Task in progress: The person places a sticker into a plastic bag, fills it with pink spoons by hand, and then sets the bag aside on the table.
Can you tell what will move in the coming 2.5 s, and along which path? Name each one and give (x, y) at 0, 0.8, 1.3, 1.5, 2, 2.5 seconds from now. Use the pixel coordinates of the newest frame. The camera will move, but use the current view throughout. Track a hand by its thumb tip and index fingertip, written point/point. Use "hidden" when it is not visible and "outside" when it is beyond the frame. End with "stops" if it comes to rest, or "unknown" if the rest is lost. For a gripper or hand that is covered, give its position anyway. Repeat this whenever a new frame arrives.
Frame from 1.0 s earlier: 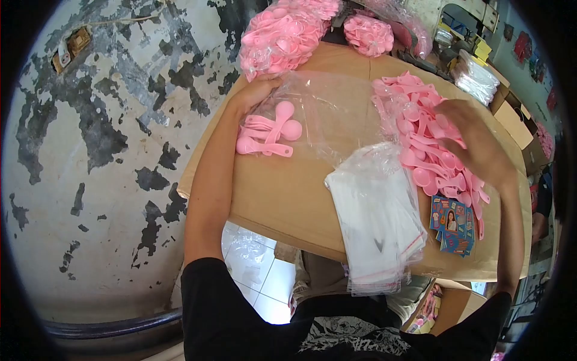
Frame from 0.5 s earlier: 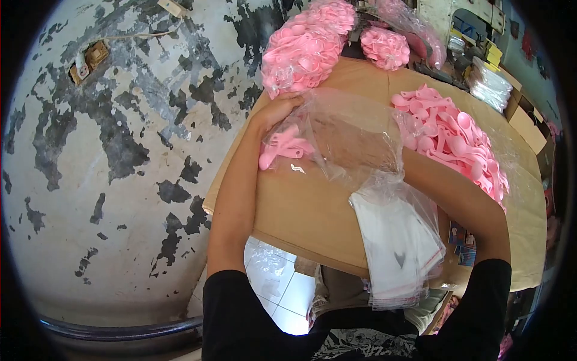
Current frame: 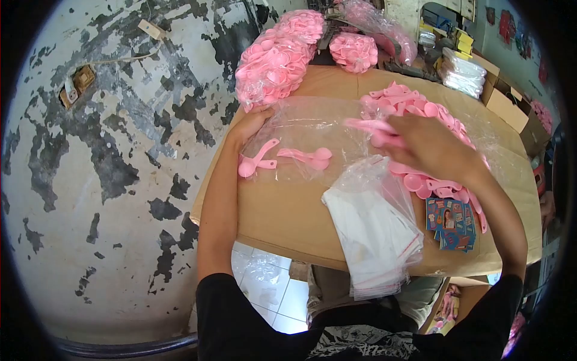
right hand: (390, 152)/(392, 136) (320, 168)/(318, 161) (435, 121)/(419, 104) (348, 158)/(331, 146) (294, 170)/(292, 163) (455, 127)/(450, 115)

